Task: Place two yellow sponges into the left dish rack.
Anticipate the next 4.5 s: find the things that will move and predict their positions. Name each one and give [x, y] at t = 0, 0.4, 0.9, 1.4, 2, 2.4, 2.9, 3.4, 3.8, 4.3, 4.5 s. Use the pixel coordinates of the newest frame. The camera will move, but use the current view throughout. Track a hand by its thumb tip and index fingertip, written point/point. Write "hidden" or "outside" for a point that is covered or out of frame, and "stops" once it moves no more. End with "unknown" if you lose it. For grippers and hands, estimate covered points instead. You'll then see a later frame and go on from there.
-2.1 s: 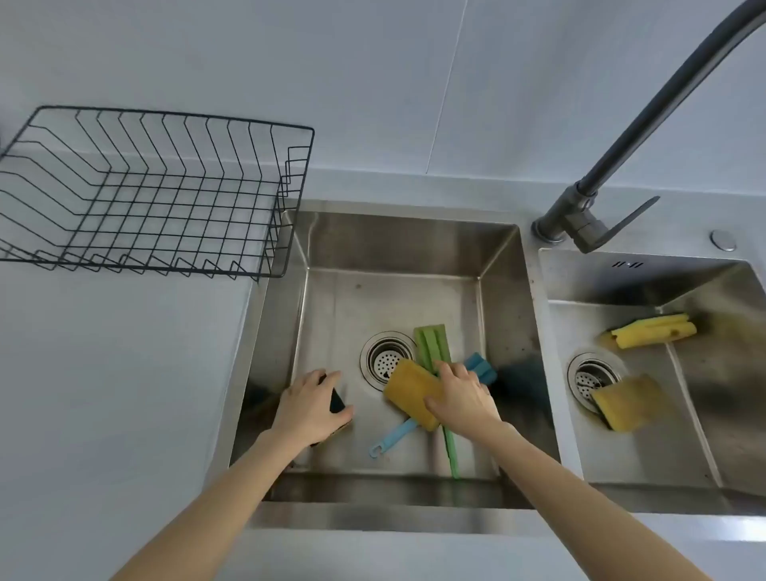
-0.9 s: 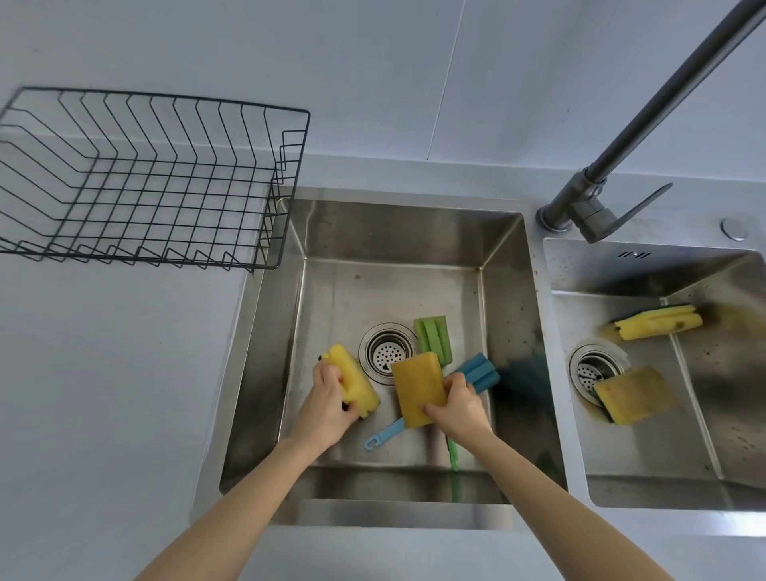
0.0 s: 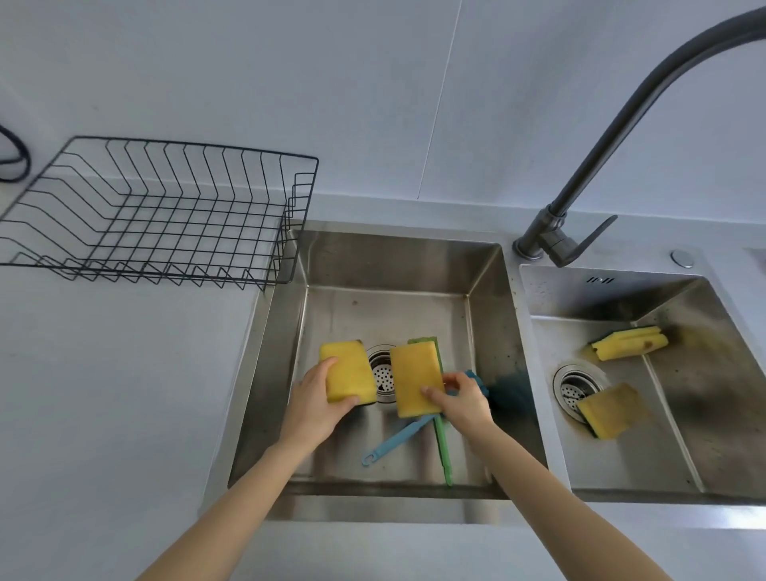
bright yellow sponge: [348, 371] [348, 346] [299, 295] [220, 243] [195, 208] [202, 210] [196, 209] [205, 197] [229, 214] [240, 213] [237, 211]
yellow sponge: [416, 379] [424, 352] [380, 306] [309, 227] [246, 182] [247, 197] [256, 205] stops
left hand: [359, 395]/[335, 353] [352, 383]/[330, 330] [292, 341]/[263, 281] [199, 278]/[163, 225] [173, 227]/[141, 183] [179, 225]/[151, 184] [174, 224]/[145, 184] [187, 209]/[163, 168] [212, 220]/[201, 184] [223, 224]/[213, 186] [226, 224]/[214, 181]
right hand: [423, 383]/[440, 375] [429, 363]/[444, 353] [385, 318]/[399, 314] [306, 229]/[326, 230] [254, 182]/[264, 189] [260, 198]/[260, 193] [251, 240]/[238, 196] [279, 223]/[246, 190] [279, 221]/[246, 186] [274, 223]/[248, 189] [266, 221]/[250, 186]

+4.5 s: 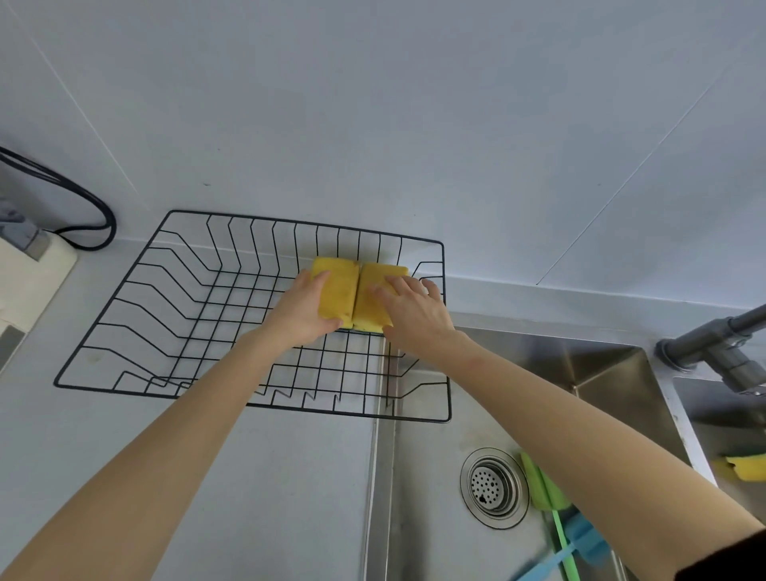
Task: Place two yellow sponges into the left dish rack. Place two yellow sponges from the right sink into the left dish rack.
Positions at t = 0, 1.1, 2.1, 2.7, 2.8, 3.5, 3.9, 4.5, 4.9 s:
dark stained yellow sponge: outside outside outside outside outside outside outside [755, 518] outside
yellow sponge with dark spot: [748, 467] [748, 467] [748, 467] [748, 467] [748, 467] [741, 456] [735, 459] [729, 452] [765, 460]
left hand: [344, 321]/[326, 266] [517, 387]/[494, 292] outside outside outside outside/[750, 510] outside/[729, 519] [763, 523]/[722, 498] outside/[744, 476]
right hand: [389, 320]/[370, 276] [585, 391]/[588, 312] outside outside outside outside outside outside outside

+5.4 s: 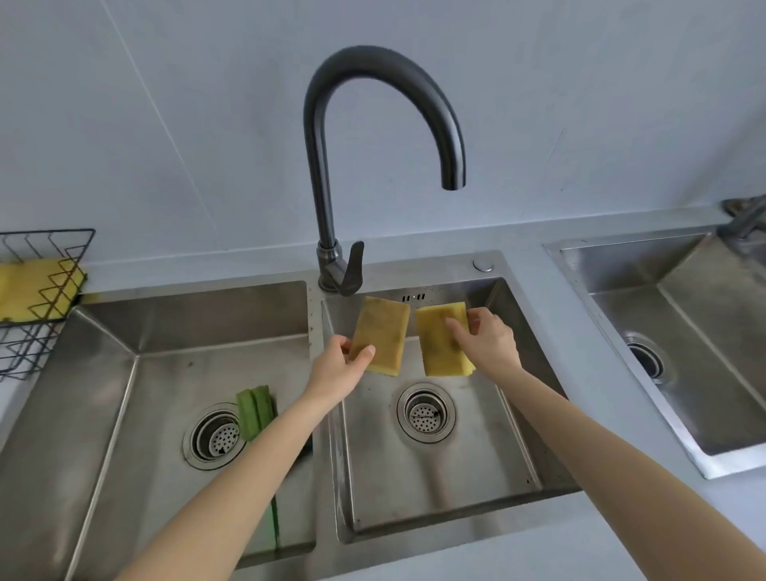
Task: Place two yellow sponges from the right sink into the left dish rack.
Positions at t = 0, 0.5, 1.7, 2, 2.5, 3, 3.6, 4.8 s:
dark stained yellow sponge: [379, 335] [299, 332] outside outside outside outside outside outside
yellow sponge with dark spot: [444, 339] [371, 346] [63, 358] [3, 340] outside outside outside outside
left hand: [374, 345]/[359, 345] [282, 345]/[267, 340] outside outside outside outside outside outside
right hand: [448, 317]/[465, 312] [375, 317]/[389, 322] [50, 321]/[100, 331] outside/[47, 315] outside outside outside outside

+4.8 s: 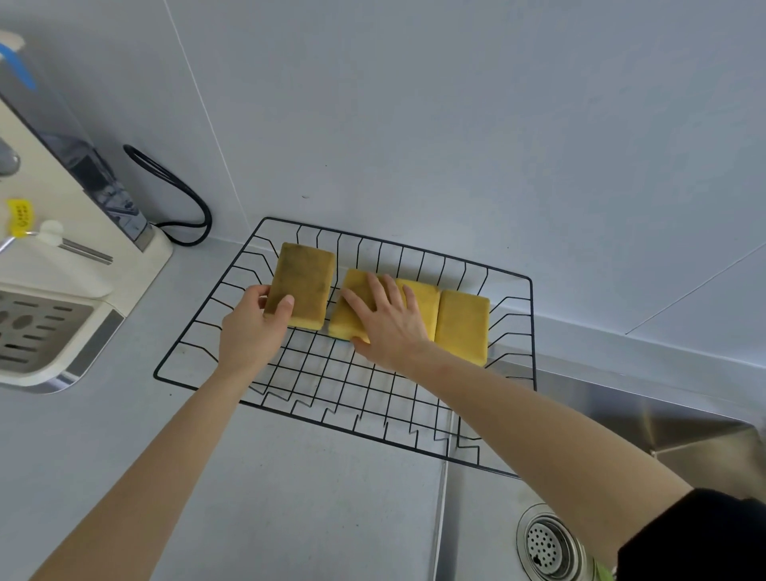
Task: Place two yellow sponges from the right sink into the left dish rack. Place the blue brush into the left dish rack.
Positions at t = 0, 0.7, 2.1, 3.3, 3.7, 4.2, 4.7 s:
dark stained yellow sponge: [302, 286] [315, 295] [309, 294] stops
left hand: [289, 292]/[273, 285] [302, 295]/[293, 298] [501, 325]/[463, 253] outside/[688, 515] outside/[631, 572] outside outside
right hand: [351, 336]/[345, 283] [361, 335]/[360, 284] [567, 384]/[584, 299] outside/[743, 541] outside/[688, 570] outside outside

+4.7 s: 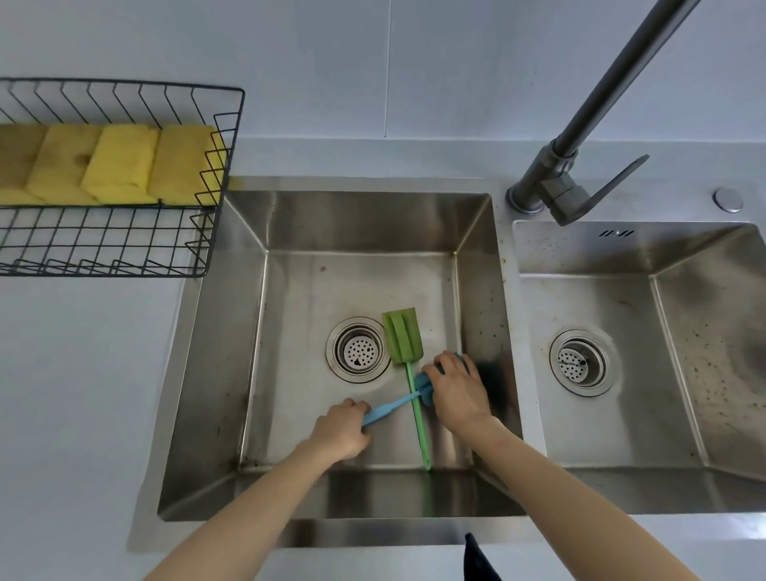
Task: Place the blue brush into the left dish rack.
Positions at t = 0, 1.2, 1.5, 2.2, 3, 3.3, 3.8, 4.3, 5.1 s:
blue sponge brush: [408, 398] [351, 385] [372, 397] [337, 367] [155, 268] [119, 202] [185, 178] [202, 179] [207, 187]
left hand: [367, 426]/[367, 402] [335, 336]/[340, 327] [338, 342]/[331, 294] [313, 385]/[308, 340] [86, 269]/[96, 221] [62, 208]/[70, 169] [146, 205]/[145, 180] [162, 212]/[157, 184] [190, 191]/[198, 140]
right hand: [433, 382]/[421, 357] [358, 356]/[353, 332] [371, 339]/[365, 332] [384, 291]/[377, 286] [316, 190]/[310, 175] [272, 162]/[254, 147] [287, 137]/[273, 131] [293, 141]/[280, 125] [322, 174]/[334, 121]

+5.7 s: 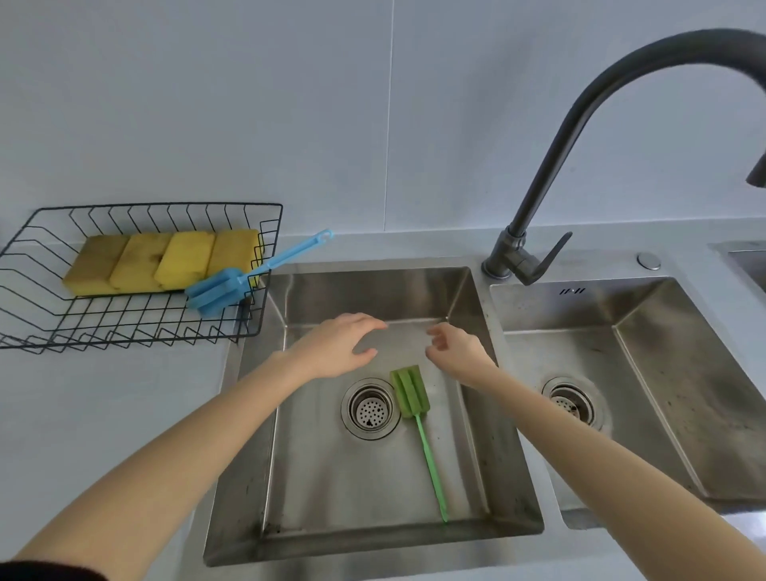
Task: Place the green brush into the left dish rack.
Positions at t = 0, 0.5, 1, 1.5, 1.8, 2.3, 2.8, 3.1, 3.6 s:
green sponge brush: [423, 436] [423, 436] [417, 435] [410, 408] [409, 400] [397, 367] [337, 317] [285, 288] [249, 289]
left hand: [379, 346]/[388, 319] [407, 400]/[419, 375] [402, 414]/[413, 389] [381, 403]/[396, 369] [377, 398]/[387, 362] [348, 379]/[346, 336] [288, 348]/[280, 308] [225, 315]/[218, 275] [199, 314]/[195, 285]
right hand: [428, 346]/[428, 328] [433, 412]/[431, 407] [424, 451]/[423, 444] [425, 414]/[416, 409] [428, 398]/[413, 398] [454, 360]/[445, 361] [426, 284]/[407, 285] [369, 253]/[353, 254] [308, 254]/[304, 252]

